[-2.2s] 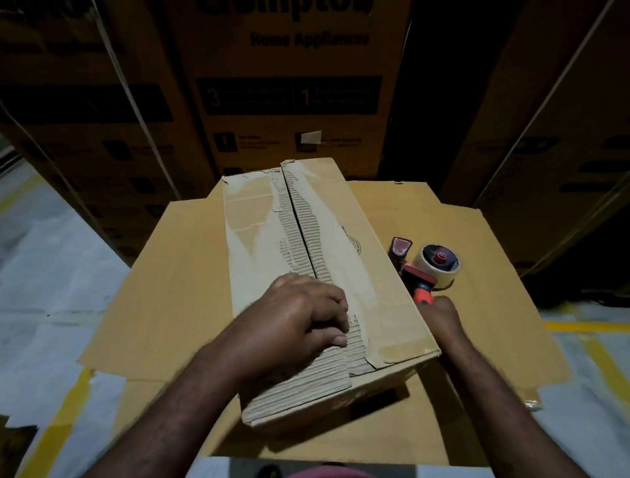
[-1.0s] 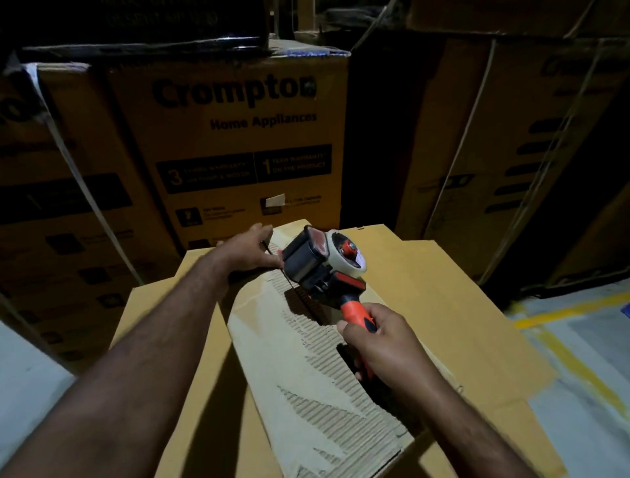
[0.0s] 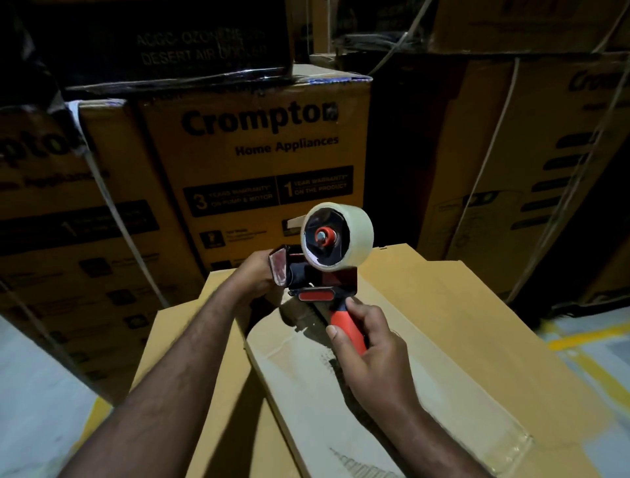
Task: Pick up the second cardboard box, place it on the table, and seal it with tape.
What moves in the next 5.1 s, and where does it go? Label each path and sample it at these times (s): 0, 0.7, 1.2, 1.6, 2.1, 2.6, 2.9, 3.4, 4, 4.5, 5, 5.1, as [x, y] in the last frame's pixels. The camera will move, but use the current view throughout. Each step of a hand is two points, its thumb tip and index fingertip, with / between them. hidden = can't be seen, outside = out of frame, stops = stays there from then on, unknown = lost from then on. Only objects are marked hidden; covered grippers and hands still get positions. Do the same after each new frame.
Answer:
small cardboard box with torn top: [364, 389] [364, 389] [364, 389] [364, 389] [364, 389] [364, 389] [364, 389] [364, 389] [364, 389] [364, 389] [317, 350] [317, 350]
red-handled tape dispenser: [327, 271] [344, 274] [352, 273] [334, 274] [327, 265] [322, 253] [324, 255] [302, 264] [308, 267] [308, 274] [310, 290] [312, 289]
left hand: [296, 274]/[295, 272] [283, 241]/[309, 280] [301, 288]/[310, 279] [290, 275]/[300, 285] [293, 267]/[296, 273] [283, 255]/[286, 255] [267, 235]/[268, 236] [265, 255]/[272, 255] [264, 257]/[266, 255] [287, 260]/[278, 275] [293, 280]/[289, 255] [297, 278]/[290, 255]
right hand: [332, 331]/[343, 304] [343, 332]/[356, 306] [350, 328]/[363, 304] [335, 334]/[348, 304] [331, 327]/[344, 293] [325, 300]/[340, 274] [328, 304]/[342, 277] [313, 323]/[322, 289] [318, 321]/[328, 289] [324, 323]/[328, 289] [327, 341]/[330, 300] [331, 340]/[332, 298]

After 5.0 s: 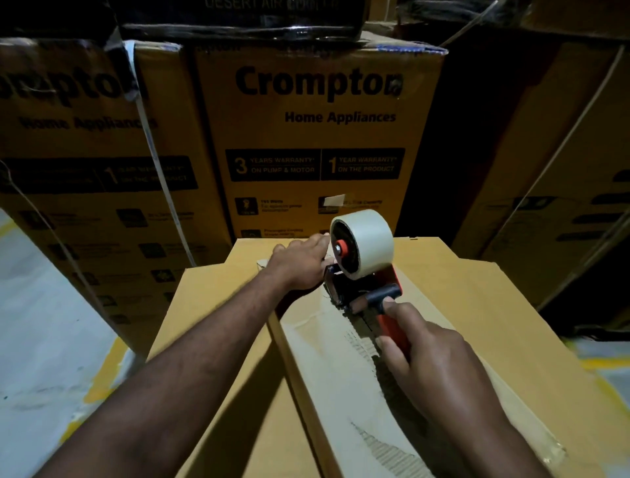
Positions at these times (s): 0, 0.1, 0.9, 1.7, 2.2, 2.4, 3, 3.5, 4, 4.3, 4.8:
small cardboard box with torn top: [376, 343] [376, 343] [377, 370] [362, 369] [363, 335] [365, 331] [373, 326] [377, 329] stops
red-handled tape dispenser: [362, 276] [365, 276] [399, 329] [419, 342] [437, 339] [439, 339] [474, 378] [510, 423] [540, 462] outside outside
left hand: [331, 261]/[328, 234] [335, 259]/[329, 234] [361, 391]/[344, 339] outside/[426, 477] [424, 432]/[417, 422] [427, 426]/[408, 379] [430, 400]/[393, 327] [420, 399]/[395, 329] [426, 437]/[408, 329] [422, 428]/[420, 362] [418, 436]/[430, 372]
right hand: [375, 332]/[382, 290] [380, 332]/[385, 288] [417, 399]/[426, 344] [447, 412]/[433, 353] [459, 404]/[450, 345] [466, 409]/[454, 351] [492, 453]/[480, 386] outside/[528, 426] outside outside outside

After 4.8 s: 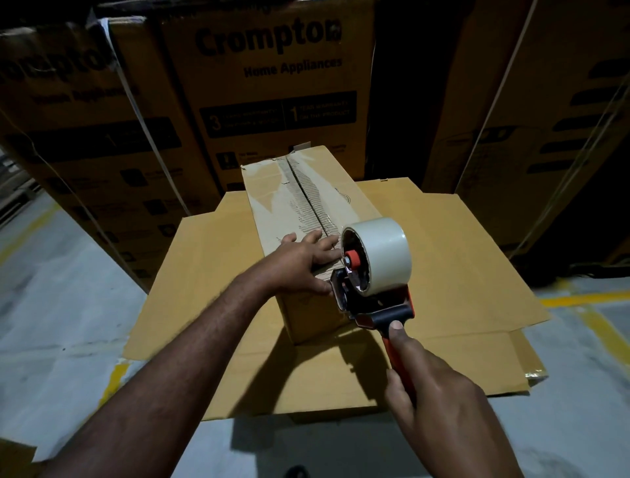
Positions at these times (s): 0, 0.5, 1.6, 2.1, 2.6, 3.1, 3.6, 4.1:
small cardboard box with torn top: [315, 232] [318, 232] [319, 232] [317, 233] [321, 230] [341, 228] [317, 224] [328, 221]
red-handled tape dispenser: [374, 294] [378, 308] [359, 318] [419, 269] [409, 233] [377, 219] [333, 207] [288, 196]
left hand: [332, 290]/[346, 250] [330, 299]/[346, 249] [328, 302]/[350, 247] [360, 266]/[350, 249] [353, 283]/[351, 252] [341, 276]/[341, 258] [294, 275]/[303, 241] [254, 180]/[286, 221]
right hand: [380, 403]/[383, 328] [383, 412]/[392, 335] [379, 423]/[376, 352] [429, 340]/[437, 281] [414, 318]/[431, 256] [386, 294]/[403, 237] [344, 281]/[353, 230] [310, 262]/[311, 217]

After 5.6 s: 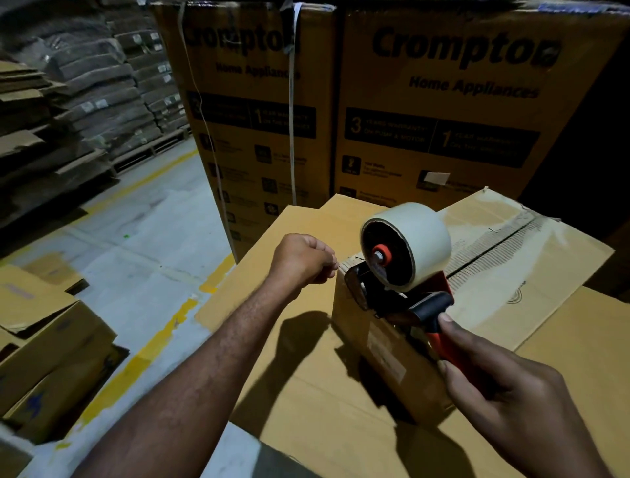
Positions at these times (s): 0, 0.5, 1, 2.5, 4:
small cardboard box with torn top: [458, 291] [458, 291] [458, 291] [468, 270] [470, 282]
red-handled tape dispenser: [404, 286] [404, 289] [388, 283] [404, 261] [456, 337]
left hand: [330, 258]/[333, 260] [338, 273]/[320, 269] [348, 264]/[344, 274] [377, 236]/[365, 204] [403, 304]/[406, 243]
right hand: [449, 375]/[440, 323] [449, 374]/[444, 321] [430, 377]/[418, 315] [419, 328]/[421, 277] [476, 449]/[480, 370]

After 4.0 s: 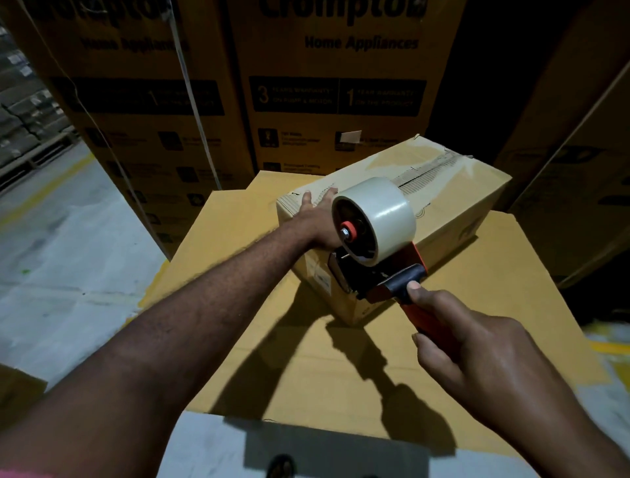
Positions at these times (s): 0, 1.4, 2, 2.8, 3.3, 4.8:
small cardboard box with torn top: [389, 219] [405, 229] [413, 233] [410, 227] [444, 268] [431, 262]
red-handled tape dispenser: [378, 261] [418, 323] [418, 323] [430, 330] [409, 189] [362, 179]
left hand: [338, 253]/[330, 198] [384, 248]/[360, 201] [398, 284]/[387, 233] [393, 299]/[388, 233] [311, 285]/[332, 249] [325, 215]/[306, 189]
right hand: [408, 345]/[401, 282] [442, 413]/[446, 358] [436, 409]/[444, 354] [472, 420]/[464, 356] [412, 270]/[430, 219] [366, 239]/[379, 201]

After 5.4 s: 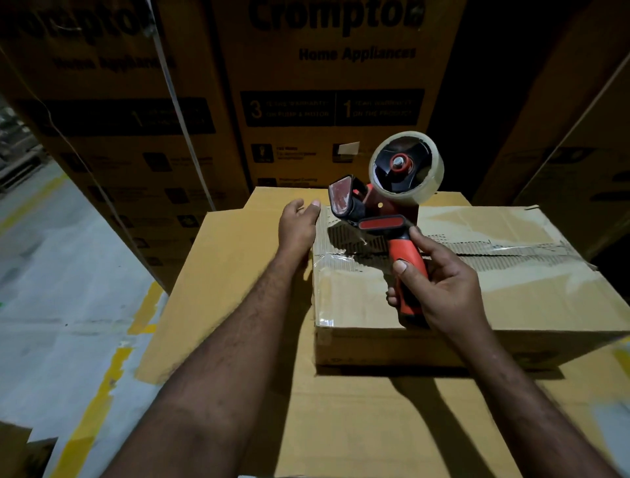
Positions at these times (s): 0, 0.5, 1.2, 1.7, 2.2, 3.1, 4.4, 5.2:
red-handled tape dispenser: [391, 207] [387, 205] [386, 209] [385, 209] [377, 205] [335, 179] outside outside
left hand: [317, 200]/[304, 201] [312, 208]/[310, 236] [353, 307]/[318, 263] [316, 332]/[311, 322] [336, 266]/[328, 257] [263, 180]/[281, 197] [565, 141]/[559, 177] [527, 185]/[533, 184]
right hand: [400, 267]/[410, 227] [395, 264]/[405, 226] [396, 267]/[405, 226] [394, 266]/[404, 227] [386, 265]/[398, 226] [345, 244]/[362, 201] outside [619, 254]/outside

